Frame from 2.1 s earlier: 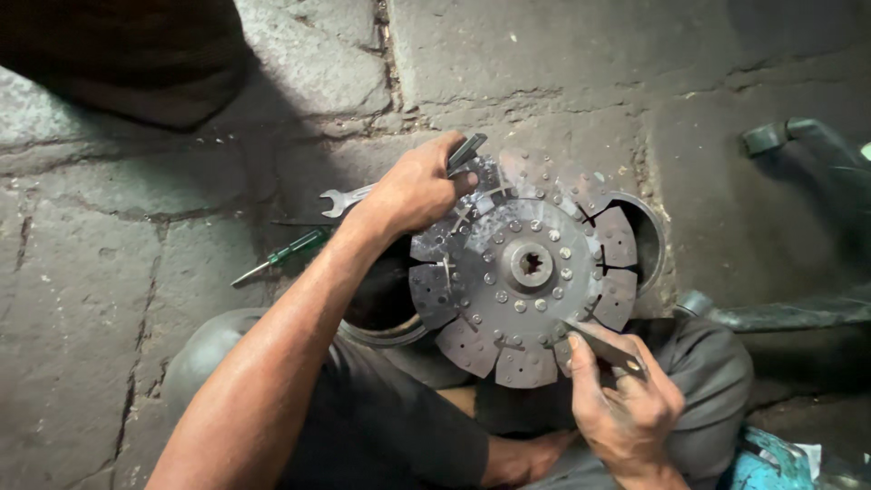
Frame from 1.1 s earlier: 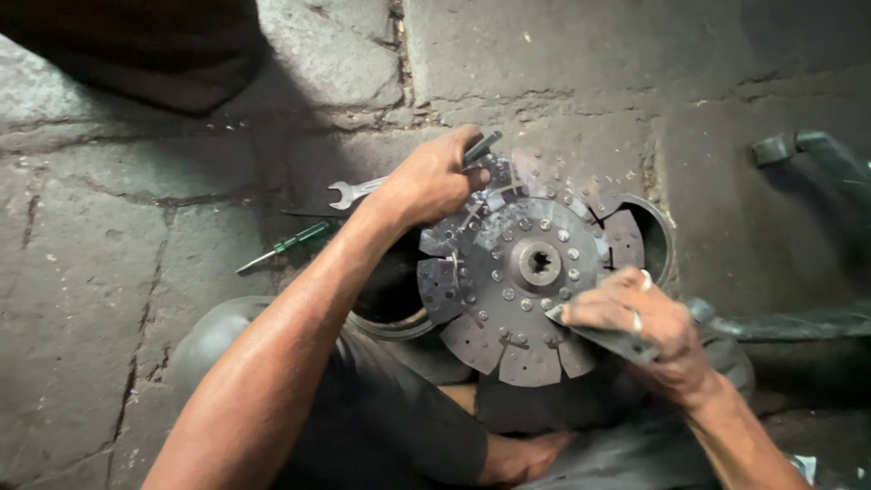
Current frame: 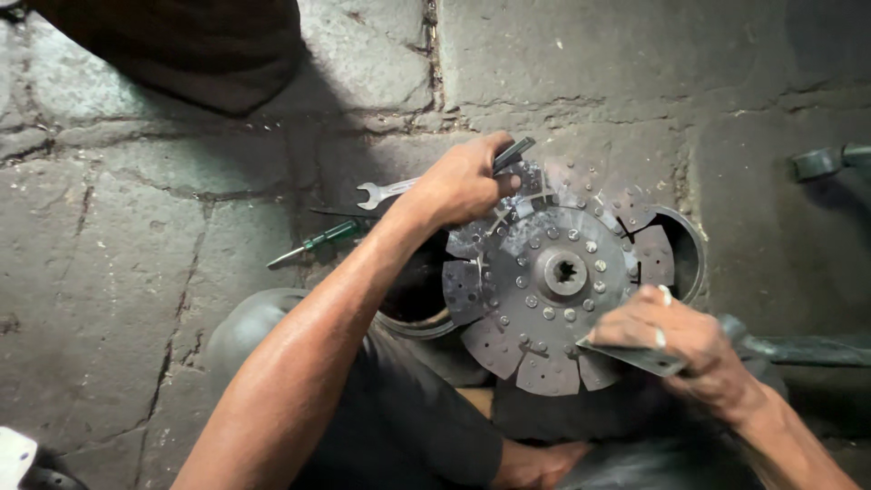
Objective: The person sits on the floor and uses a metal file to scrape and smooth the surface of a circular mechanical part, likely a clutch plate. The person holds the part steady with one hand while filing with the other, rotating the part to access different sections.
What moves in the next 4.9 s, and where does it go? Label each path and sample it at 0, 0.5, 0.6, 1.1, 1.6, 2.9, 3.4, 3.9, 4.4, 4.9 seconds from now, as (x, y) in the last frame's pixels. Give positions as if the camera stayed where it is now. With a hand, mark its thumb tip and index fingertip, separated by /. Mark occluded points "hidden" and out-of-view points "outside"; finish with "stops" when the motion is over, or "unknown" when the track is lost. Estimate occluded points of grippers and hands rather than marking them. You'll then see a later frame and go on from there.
round metal clutch plate: (559, 274) (553, 266) (556, 270) (554, 264) (548, 259) (556, 268) (554, 266) stops
flat metal file blade: (633, 357) (616, 350) (624, 364) (601, 352) (591, 324) (585, 377) (580, 367) (572, 333) (579, 326) (567, 327)
dark steel chisel: (510, 154) (505, 146) (510, 151) (503, 145) (496, 139) (506, 148) (503, 145) (500, 142) (502, 140) (497, 147)
left hand: (509, 183)/(506, 159) (513, 179)/(507, 155) (512, 177)/(509, 153) (513, 175)/(508, 151) (507, 171)/(503, 141) (509, 175)/(507, 145) (515, 176)/(510, 157) (509, 177)/(502, 157) (513, 176)/(506, 153) (508, 176)/(507, 152)
right hand: (607, 352)/(579, 324) (608, 340)/(593, 327) (615, 338)/(590, 326) (604, 338)/(580, 319) (599, 338)/(573, 315) (587, 357)/(562, 322) (583, 356)/(564, 328) (571, 329)/(556, 316) (571, 327)/(558, 312) (569, 336)/(554, 318)

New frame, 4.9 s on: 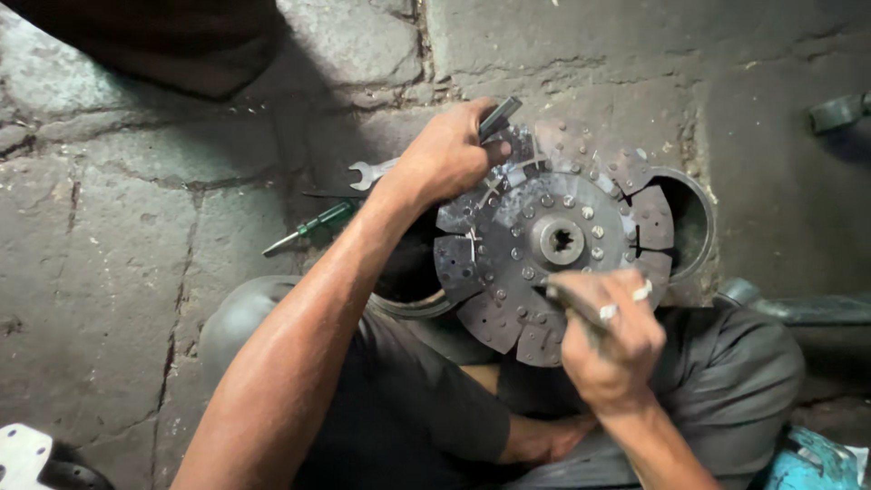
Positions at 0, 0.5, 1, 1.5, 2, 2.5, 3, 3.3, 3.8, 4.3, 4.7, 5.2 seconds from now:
round metal clutch plate: (555, 242) (559, 246) (562, 246) (565, 246) (566, 241) (563, 237) (562, 240) (566, 246) (568, 227) (568, 235) (567, 241) (562, 242)
flat metal file blade: (573, 306) (579, 325) (567, 342) (574, 351) (584, 355) (597, 349) (652, 303) (758, 363) (692, 386) (669, 347) (641, 309) (632, 304)
left hand: (509, 148)/(508, 121) (513, 151)/(511, 124) (517, 150)/(516, 122) (510, 149)/(509, 124) (508, 145)/(507, 113) (505, 146)/(502, 117) (509, 148)/(502, 121) (512, 155)/(496, 130) (518, 150)/(504, 138) (510, 154)/(494, 142) (510, 154)/(497, 138) (510, 153)/(499, 136)
right hand: (576, 315)/(559, 297) (565, 309)/(551, 290) (563, 310)/(546, 289) (574, 311)/(558, 293) (586, 320)/(563, 291) (594, 327)/(573, 292) (625, 312)/(619, 308) (712, 352)/(710, 351) (683, 369)/(678, 356) (612, 333)/(621, 318) (593, 295)/(607, 291) (586, 293)/(602, 291)

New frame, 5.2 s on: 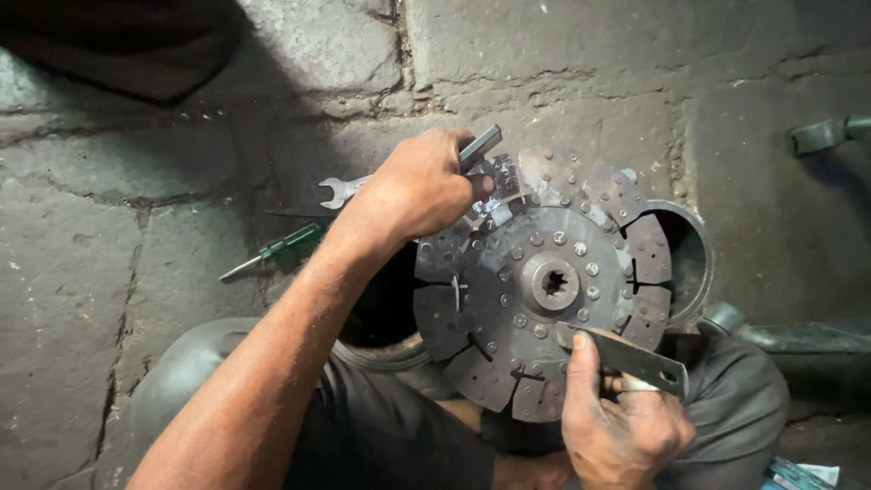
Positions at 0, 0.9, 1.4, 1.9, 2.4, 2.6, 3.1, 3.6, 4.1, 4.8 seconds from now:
flat metal file blade: (623, 357) (591, 369) (638, 381) (592, 413) (597, 402) (612, 389) (609, 393) (605, 390) (575, 390) (618, 382)
dark steel chisel: (476, 148) (483, 144) (479, 145) (485, 142) (482, 139) (485, 140) (491, 129) (501, 128) (495, 135) (499, 134)
left hand: (492, 184)/(480, 163) (487, 187)/(482, 166) (484, 185)/(480, 169) (486, 185)/(481, 177) (486, 183)/(481, 175) (486, 183)/(486, 169) (491, 164)/(488, 142) (496, 163)/(492, 142) stops
right hand: (574, 341)/(591, 340) (574, 341)/(581, 326) (598, 368)/(603, 351) (561, 380)/(580, 369) (564, 378)/(586, 370) (582, 383)/(576, 362) (592, 388)/(557, 363) (571, 377)/(531, 354) (569, 377)/(530, 360) (603, 374)/(567, 349)

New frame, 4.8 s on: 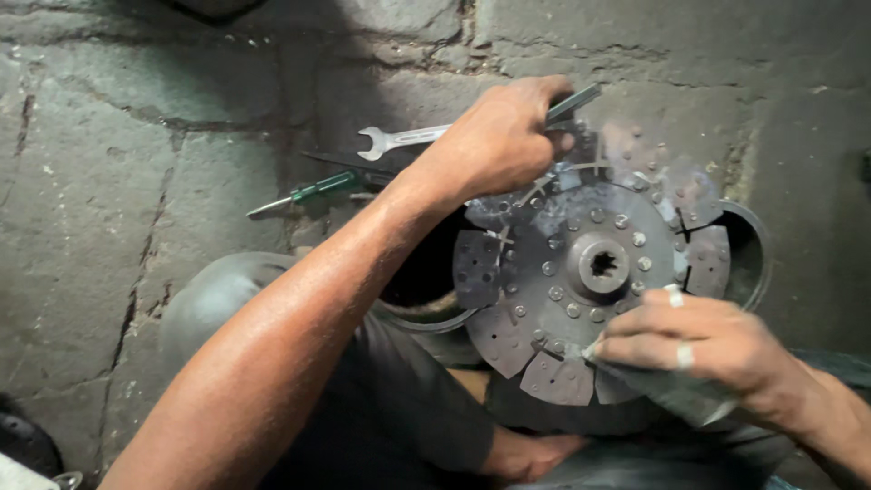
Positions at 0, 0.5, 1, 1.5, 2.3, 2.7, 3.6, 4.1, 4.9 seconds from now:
round metal clutch plate: (596, 264) (593, 261) (595, 260) (608, 263) (664, 242) (644, 246) (628, 245) (626, 240) (619, 233)
flat metal file blade: (663, 385) (726, 380) (775, 412) (707, 375) outside outside (821, 317) (756, 377) (714, 358)
dark steel chisel: (572, 103) (568, 98) (567, 95) (554, 120) (526, 129) (502, 192) (567, 77) (563, 67) (554, 69)
left hand: (567, 141)/(568, 109) (572, 138)/(570, 102) (572, 135)/(566, 106) (555, 144)/(546, 113) (546, 186)/(524, 145) (510, 229)/(482, 194) (586, 123)/(574, 99) (577, 120)/(573, 114) (559, 123)/(549, 108)
right hand: (646, 374)/(611, 343) (667, 366)/(680, 360) (702, 379)/(707, 373) (682, 379)/(683, 377) (822, 298)/(813, 303) (825, 328)/(816, 317) (766, 309)/(773, 301) (702, 366)/(714, 360) (678, 338)/(692, 331)

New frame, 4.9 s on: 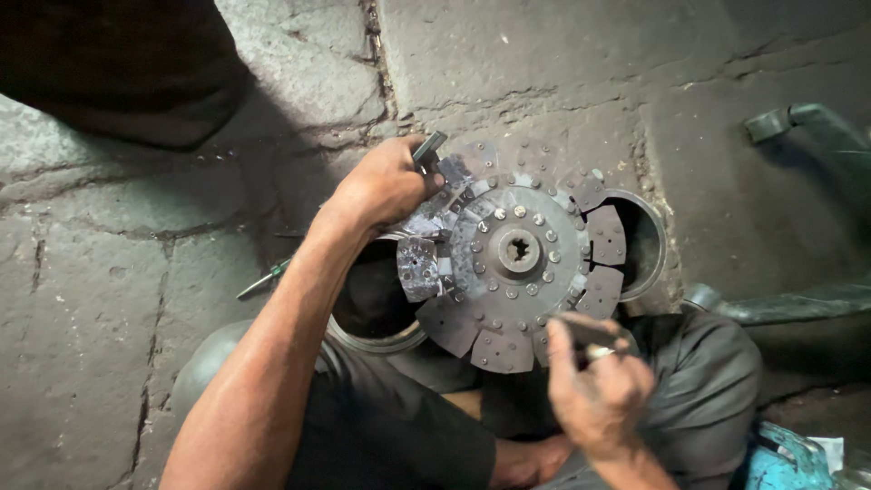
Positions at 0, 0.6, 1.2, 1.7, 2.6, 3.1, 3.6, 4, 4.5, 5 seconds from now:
flat metal file blade: (587, 331) (607, 318) (583, 351) (571, 310) (546, 307) (543, 320) (545, 342) (537, 332) (521, 305) (514, 291)
dark steel chisel: (426, 150) (423, 152) (429, 154) (428, 148) (428, 141) (433, 147) (440, 150) (437, 141) stops
left hand: (442, 185)/(433, 175) (439, 185)/(433, 175) (439, 186)/(435, 166) (439, 186)/(441, 163) (441, 184)/(438, 164) (435, 178)/(437, 160) (445, 179)/(447, 160) (446, 177)/(442, 178) stops
right hand: (558, 322)/(568, 314) (561, 320)/(571, 314) (577, 314)/(548, 301) (562, 324)/(543, 311) (545, 313)/(517, 303) (545, 324)/(517, 302) (542, 327)/(517, 307) (524, 320)/(518, 305) (516, 317)/(504, 298) (504, 311)/(497, 297)

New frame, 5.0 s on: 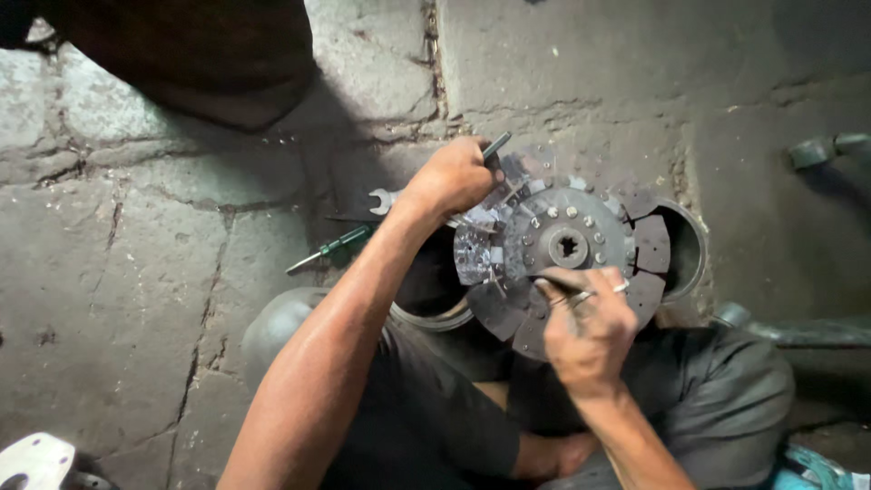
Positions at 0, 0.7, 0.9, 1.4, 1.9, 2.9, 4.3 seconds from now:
flat metal file blade: (562, 291) (565, 309) (550, 326) (548, 317) (558, 327) (561, 331) (583, 331)
right hand: (550, 309)/(546, 296) (539, 298)/(537, 290) (541, 304)/(539, 293) (539, 303)/(537, 290) (551, 308)/(545, 291) (552, 310)/(552, 295) (570, 313)/(563, 296)

